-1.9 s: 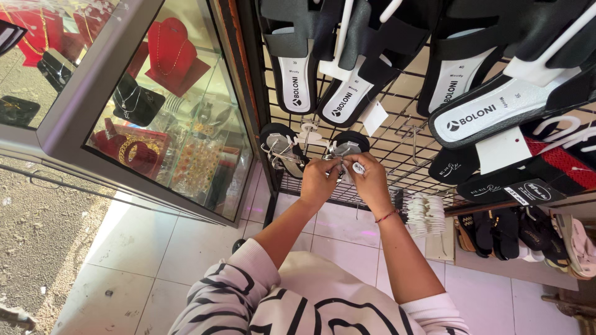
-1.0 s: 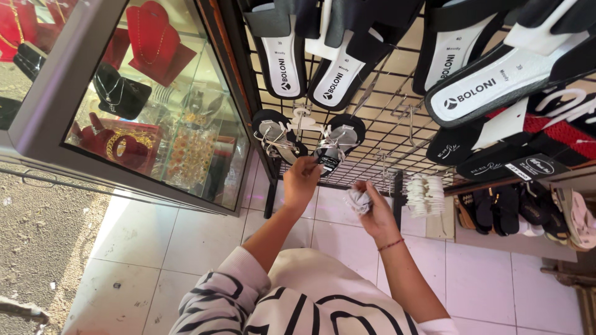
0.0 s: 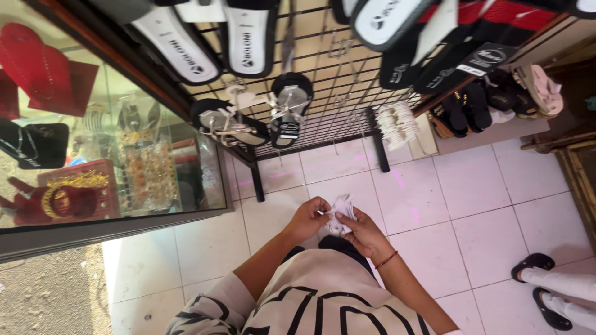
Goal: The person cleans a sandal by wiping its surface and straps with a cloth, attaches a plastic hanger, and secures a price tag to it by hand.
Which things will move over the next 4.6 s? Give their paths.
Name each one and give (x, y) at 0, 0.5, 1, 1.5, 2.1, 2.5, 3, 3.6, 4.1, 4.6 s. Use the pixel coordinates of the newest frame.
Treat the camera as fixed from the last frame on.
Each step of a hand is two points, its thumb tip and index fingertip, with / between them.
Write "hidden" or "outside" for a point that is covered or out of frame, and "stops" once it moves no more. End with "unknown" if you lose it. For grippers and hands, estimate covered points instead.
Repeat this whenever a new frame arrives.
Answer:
white cloth: (341, 214) (427, 209) (486, 182) (511, 153) (480, 138) (446, 132) (471, 132) (561, 93) (585, 164) outside
black sandal with gold beads: (454, 111) (454, 111) (454, 111) (454, 111) (454, 111) (449, 118) (480, 116) (528, 111) (548, 129) (586, 162)
left hand: (333, 216)/(330, 210) (423, 210)/(417, 212) (484, 180)/(486, 178) (506, 155)/(492, 150) (490, 132)/(483, 135) (489, 140)/(482, 141) (465, 144)/(461, 154) (513, 111)/(534, 112) (540, 118)/(540, 122) outside/(585, 154)
right hand: (339, 214)/(336, 208) (436, 207)/(438, 198) (498, 181)/(488, 170) (518, 155)/(509, 153) (483, 138)/(475, 138) (447, 132)/(443, 126) (478, 130)/(470, 131) (567, 96)/(557, 91) outside/(581, 157) outside

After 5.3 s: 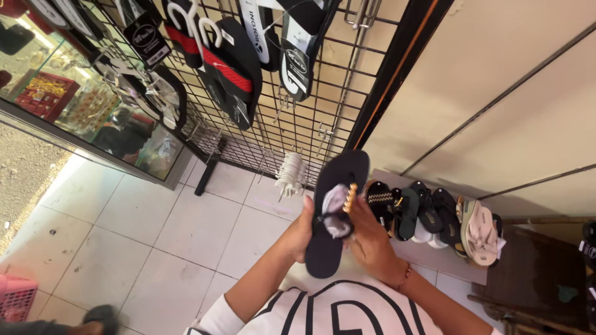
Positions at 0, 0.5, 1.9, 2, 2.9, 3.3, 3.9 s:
white cloth: (335, 207) (352, 186) (311, 168) (270, 181) (281, 215) (254, 235) (249, 232)
black sandal with gold beads: (334, 214) (348, 209) (276, 208) (272, 211) (257, 182) (253, 179) (243, 177)
left hand: (306, 201)/(347, 207) (315, 187)/(361, 207) (275, 184)/(298, 210) (273, 186)/(296, 211) (247, 164)/(278, 178) (241, 162)/(272, 174) (237, 165)/(264, 177)
right hand: (348, 229)/(343, 207) (359, 224)/(352, 202) (334, 176)/(325, 158) (309, 190)/(291, 173) (288, 230)/(275, 219) (269, 246)/(255, 230) (264, 242)/(248, 223)

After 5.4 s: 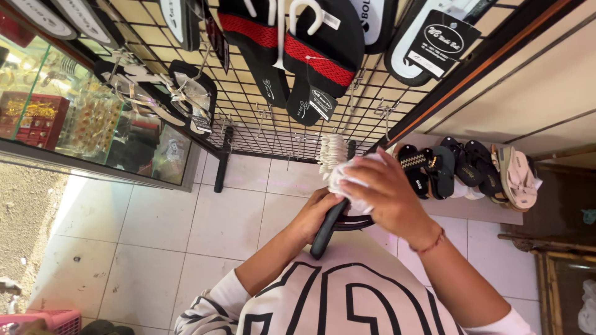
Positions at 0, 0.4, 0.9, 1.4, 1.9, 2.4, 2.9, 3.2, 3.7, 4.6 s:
white cloth: (352, 182) (386, 148) (332, 175) (381, 157) (381, 158) (413, 198) (383, 217) (334, 232) (328, 192) (392, 177)
black sandal with gold beads: (332, 216) (342, 194) (331, 186) (346, 175) (345, 166) (338, 164) (334, 169) (330, 168) (354, 185) (345, 187)
left hand: (343, 192)/(349, 201) (322, 182)/(352, 187) (344, 215)/(315, 169) (349, 192)/(338, 167) (345, 184)/(331, 164) (344, 182)/(333, 165) (329, 178)/(327, 164) (322, 182)/(324, 169) (341, 208)/(340, 186) (337, 193)/(338, 179)
right hand: (360, 191)/(351, 180) (383, 167)/(383, 149) (350, 206)/(339, 186) (378, 181)/(384, 155) (380, 176)/(383, 149) (423, 215)/(421, 201) (390, 232)/(375, 224) (349, 248)/(331, 240) (360, 203)/(335, 199) (392, 189)/(390, 176)

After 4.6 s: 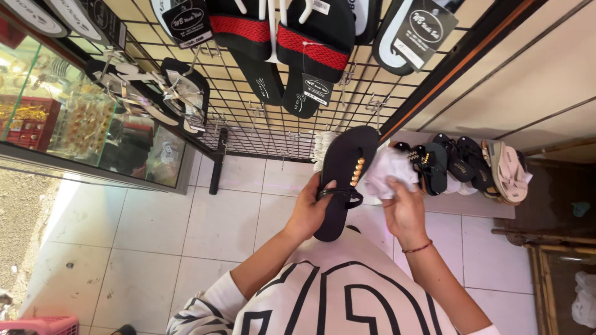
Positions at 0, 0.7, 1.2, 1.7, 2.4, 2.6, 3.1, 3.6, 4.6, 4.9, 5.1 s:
white cloth: (388, 171) (387, 171) (369, 206) (380, 187) (337, 237) (382, 169) (328, 226) (338, 216) (356, 209) (365, 163) (323, 210)
black sandal with gold beads: (343, 181) (339, 169) (337, 172) (360, 181) (365, 177) (362, 194) (369, 180) (360, 185) (345, 176) (352, 185) (344, 168)
left hand: (335, 187)/(335, 174) (334, 203)/(343, 182) (328, 209)/(341, 190) (351, 225)/(364, 199) (338, 181)/(366, 200) (343, 188)/(372, 203) (339, 185)/(366, 211) (338, 188)/(350, 209) (334, 189)/(344, 199) (335, 183)/(359, 196) (321, 170)/(356, 185)
right hand: (389, 182)/(386, 170) (392, 170)/(380, 165) (382, 210)/(369, 192) (386, 199)/(376, 180) (352, 239)/(341, 231) (396, 180)/(387, 167) (341, 239)/(332, 229) (353, 229)/(334, 223) (360, 213)/(361, 196) (373, 177)/(365, 152) (346, 216)/(326, 201)

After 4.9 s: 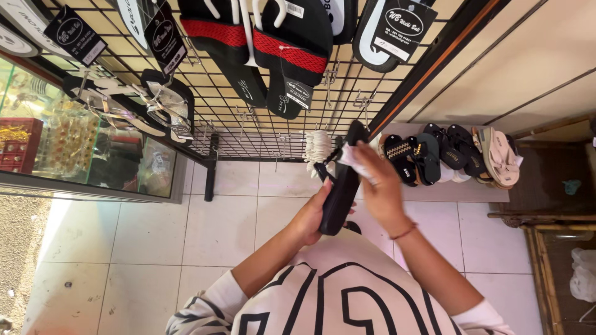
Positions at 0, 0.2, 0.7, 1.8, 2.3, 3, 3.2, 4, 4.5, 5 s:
white cloth: (353, 159) (315, 209) (344, 219) (420, 186) (392, 213) (400, 161) (411, 149) (407, 218) (418, 167) (417, 189)
black sandal with gold beads: (343, 181) (333, 165) (345, 180) (393, 209) (394, 189) (381, 203) (378, 190) (374, 175) (392, 190) (393, 191)
left hand: (326, 181)/(351, 191) (310, 169)/(346, 181) (338, 185)/(365, 185) (373, 202)/(407, 216) (367, 199)/(394, 209) (370, 203)/(388, 217) (362, 197)/(382, 210) (364, 173)/(377, 181) (392, 193)/(393, 198) (392, 203)/(385, 186)
right hand: (362, 172)/(352, 148) (338, 213)/(317, 200) (356, 237)/(341, 235) (431, 199)/(422, 190) (398, 226)/(387, 221) (410, 169)/(400, 164) (408, 166)/(404, 147) (416, 226)/(404, 227) (428, 181)/(416, 173) (419, 202)/(406, 196)

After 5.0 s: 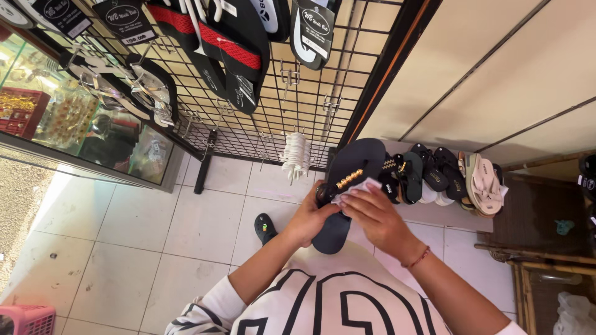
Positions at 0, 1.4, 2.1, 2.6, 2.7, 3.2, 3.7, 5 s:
white cloth: (359, 191) (370, 172) (340, 198) (357, 166) (332, 189) (330, 196) (337, 197) (324, 208)
black sandal with gold beads: (346, 194) (335, 202) (338, 207) (340, 200) (337, 202) (335, 210) (323, 187) (328, 182)
left hand: (342, 205)/(339, 188) (331, 217)/(330, 190) (348, 236)/(331, 189) (347, 230)/(334, 185) (342, 224)/(334, 182) (329, 224)/(332, 187) (320, 183)/(321, 172) (303, 176)/(338, 188)
right hand: (361, 204)/(348, 196) (379, 182)/(371, 180) (353, 210)/(339, 210) (368, 173)/(361, 161) (357, 193)/(343, 183) (344, 204)/(325, 200) (357, 203)/(348, 190) (334, 219)/(324, 210)

